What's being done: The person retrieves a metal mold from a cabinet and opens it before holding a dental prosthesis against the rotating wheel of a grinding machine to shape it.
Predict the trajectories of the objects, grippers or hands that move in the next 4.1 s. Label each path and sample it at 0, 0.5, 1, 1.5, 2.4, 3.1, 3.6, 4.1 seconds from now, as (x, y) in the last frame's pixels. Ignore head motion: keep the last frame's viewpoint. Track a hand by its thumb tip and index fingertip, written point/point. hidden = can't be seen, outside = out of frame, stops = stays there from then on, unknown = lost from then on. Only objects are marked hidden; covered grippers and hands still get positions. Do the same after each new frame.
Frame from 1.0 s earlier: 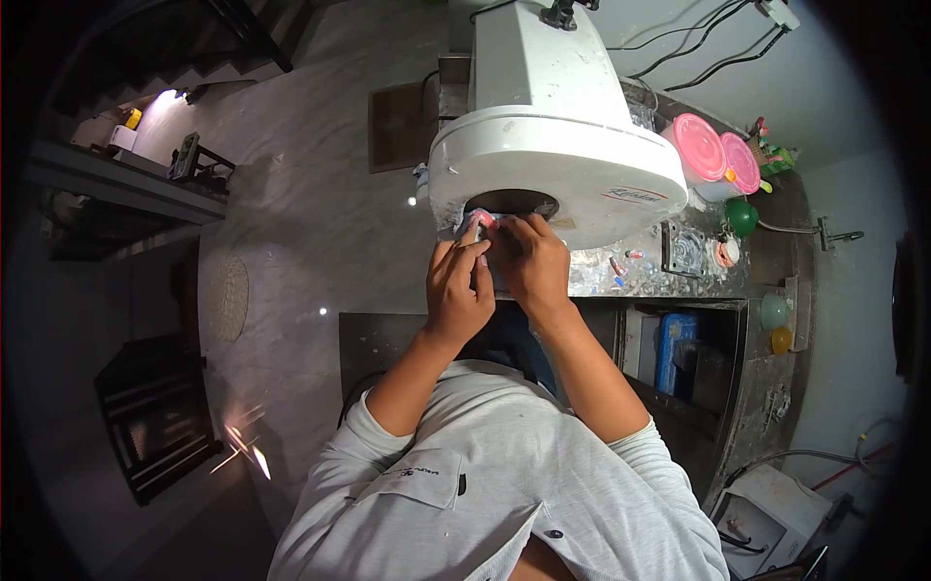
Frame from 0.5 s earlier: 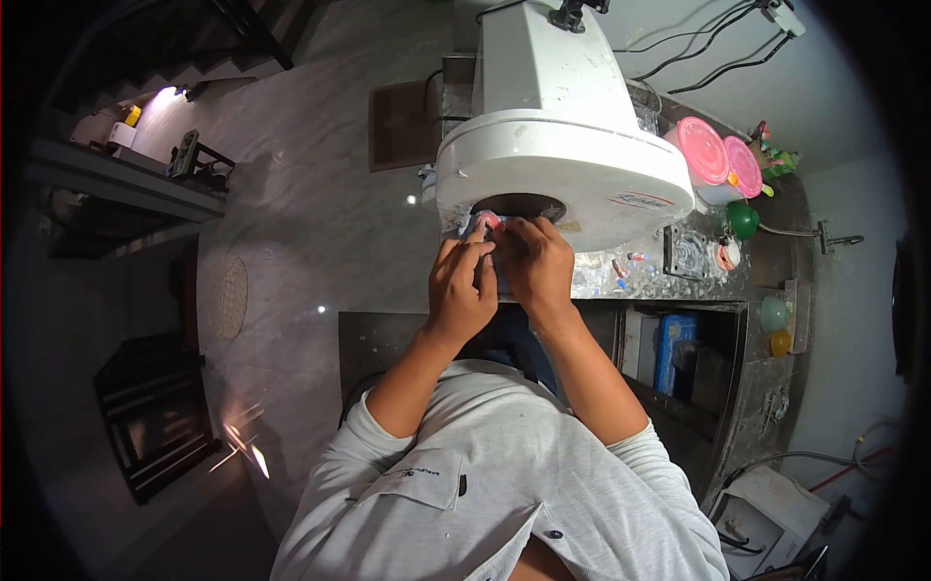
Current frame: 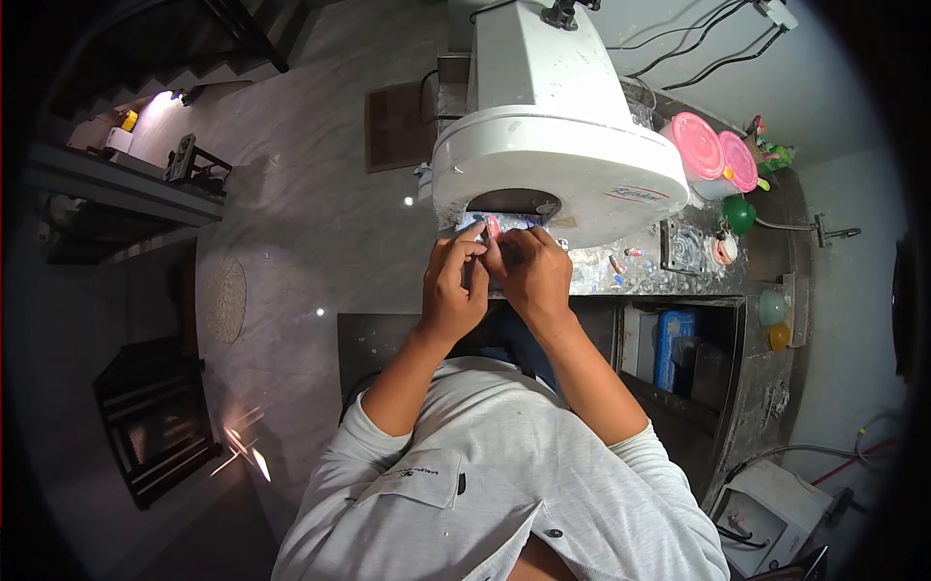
small pink and white dental prosthesis model: (490, 228) (491, 224) (494, 221) (491, 220) (624, 296) (709, 327) (796, 254) (808, 202)
left hand: (478, 259)/(481, 245) (477, 259)/(486, 231) (476, 260)/(490, 227) (478, 260)/(479, 235) (405, 168)/(427, 155) (414, 157)/(439, 151) (470, 200)/(463, 195) (510, 330)/(492, 323)
right hand: (493, 239)/(506, 234) (496, 238)/(502, 234) (492, 238)/(495, 230) (487, 236)/(492, 228) (640, 304)/(627, 310) (717, 337)/(704, 337) (799, 260)/(795, 253) (812, 204)/(810, 199)

